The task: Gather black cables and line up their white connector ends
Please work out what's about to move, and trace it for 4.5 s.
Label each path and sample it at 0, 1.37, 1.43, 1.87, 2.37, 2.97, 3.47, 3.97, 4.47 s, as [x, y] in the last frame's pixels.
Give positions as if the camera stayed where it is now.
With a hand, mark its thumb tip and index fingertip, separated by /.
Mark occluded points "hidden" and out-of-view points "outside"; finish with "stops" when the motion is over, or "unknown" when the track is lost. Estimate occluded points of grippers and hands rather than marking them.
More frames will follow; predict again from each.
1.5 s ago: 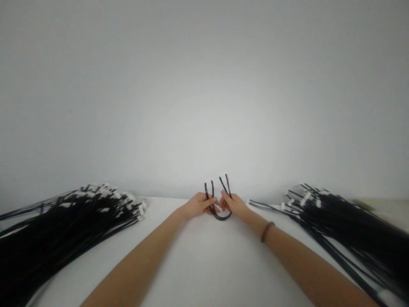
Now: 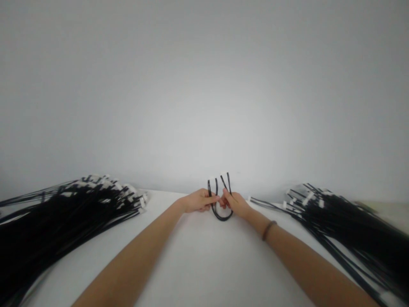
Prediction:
black cable with white connectors: [222, 219] [223, 220] [223, 220] [227, 221] [208, 215] [215, 201] stops
left hand: [220, 197]/[223, 205] [219, 200]/[218, 205] [219, 200]/[219, 206] [225, 191]/[225, 195] unknown
right hand: [225, 190]/[221, 207] [225, 190]/[221, 207] [224, 190]/[221, 207] [223, 192]/[222, 193] [214, 207]/[212, 200] [222, 192]/[221, 192] stops

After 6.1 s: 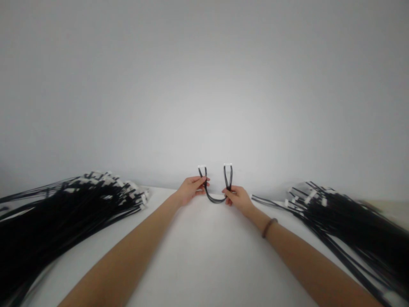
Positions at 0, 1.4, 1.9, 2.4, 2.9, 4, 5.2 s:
black cable with white connectors: [216, 201] [216, 201] [216, 201] [216, 201] [216, 201] [229, 240] [223, 255]
left hand: [206, 178]/[209, 180] [206, 178]/[209, 179] [206, 178]/[210, 179] [206, 178]/[209, 179] [206, 177]/[210, 179] [219, 190]/[219, 192] [229, 200]/[229, 202]
right hand: [224, 190]/[224, 195] [224, 191]/[223, 195] [223, 191]/[223, 195] [223, 191]/[223, 195] [223, 191]/[223, 195] [222, 195]/[222, 202] [228, 192]/[231, 198]

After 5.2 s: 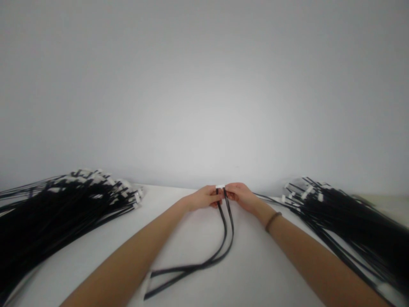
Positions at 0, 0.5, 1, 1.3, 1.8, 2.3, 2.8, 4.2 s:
left hand: [226, 197]/[226, 199] [227, 199]/[226, 201] [226, 195]/[225, 202] [226, 197]/[225, 202] [217, 187]/[223, 189] [219, 188]/[223, 190] [220, 191]/[219, 194] [221, 198]/[221, 194]
right hand: [226, 189]/[228, 195] [225, 191]/[228, 197] [225, 195]/[225, 193] [225, 195]/[223, 187] [224, 194]/[220, 183] [224, 194]/[218, 185] [224, 197]/[219, 188] [224, 198]/[219, 190]

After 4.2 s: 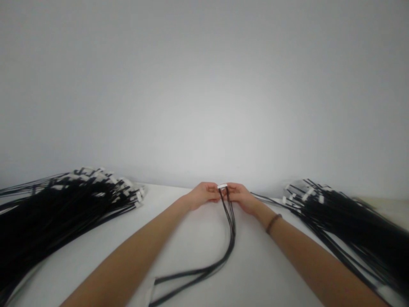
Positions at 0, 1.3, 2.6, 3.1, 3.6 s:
black cable with white connectors: [226, 257] [191, 193] hidden hidden hidden
black cable with white connectors: [297, 214] [297, 214] [297, 214] [297, 214] [311, 225]
left hand: [222, 198]/[222, 194] [168, 151]/[164, 150] unknown
right hand: [225, 199]/[220, 191] [207, 232]/[203, 231] [205, 213]/[203, 213] [207, 213]/[204, 213] [209, 213]/[208, 210]

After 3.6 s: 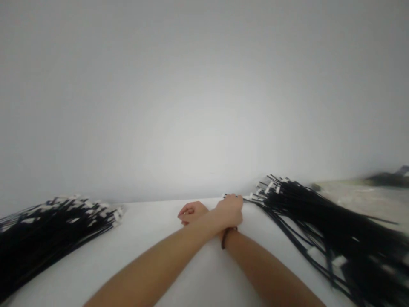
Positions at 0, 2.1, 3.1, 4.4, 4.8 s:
black cable with white connectors: [272, 214] [200, 179] [201, 177] [205, 222] [199, 226]
left hand: [235, 211]/[239, 203] [172, 182]/[170, 182] [171, 181]/[173, 181] [195, 195]/[199, 201] [193, 196]/[198, 200]
right hand: [181, 219]/[180, 217] [223, 181]/[217, 181] [219, 182]/[219, 179] [207, 190]/[206, 196] [202, 197]/[204, 202]

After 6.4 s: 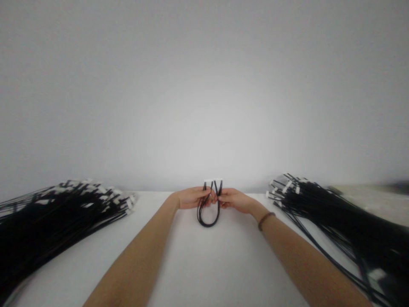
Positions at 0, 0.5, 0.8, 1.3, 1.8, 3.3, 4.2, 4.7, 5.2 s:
black cable with white connectors: [208, 225] [208, 227] [208, 227] [208, 227] [208, 227] [222, 210] [210, 202] [212, 204] [213, 207]
left hand: [211, 191]/[214, 198] [211, 192]/[216, 197] [211, 192]/[217, 196] [211, 191]/[217, 197] [211, 192]/[217, 197] [220, 181]/[219, 183] [205, 179]/[206, 181] [207, 187]/[208, 183] [210, 191]/[208, 191]
right hand: [219, 199]/[214, 200] [219, 200]/[214, 200] [220, 200]/[214, 200] [219, 200]/[213, 201] [219, 201]/[213, 201] [219, 190]/[220, 190] [221, 188]/[220, 187] [219, 188]/[220, 189] [219, 191]/[218, 191]

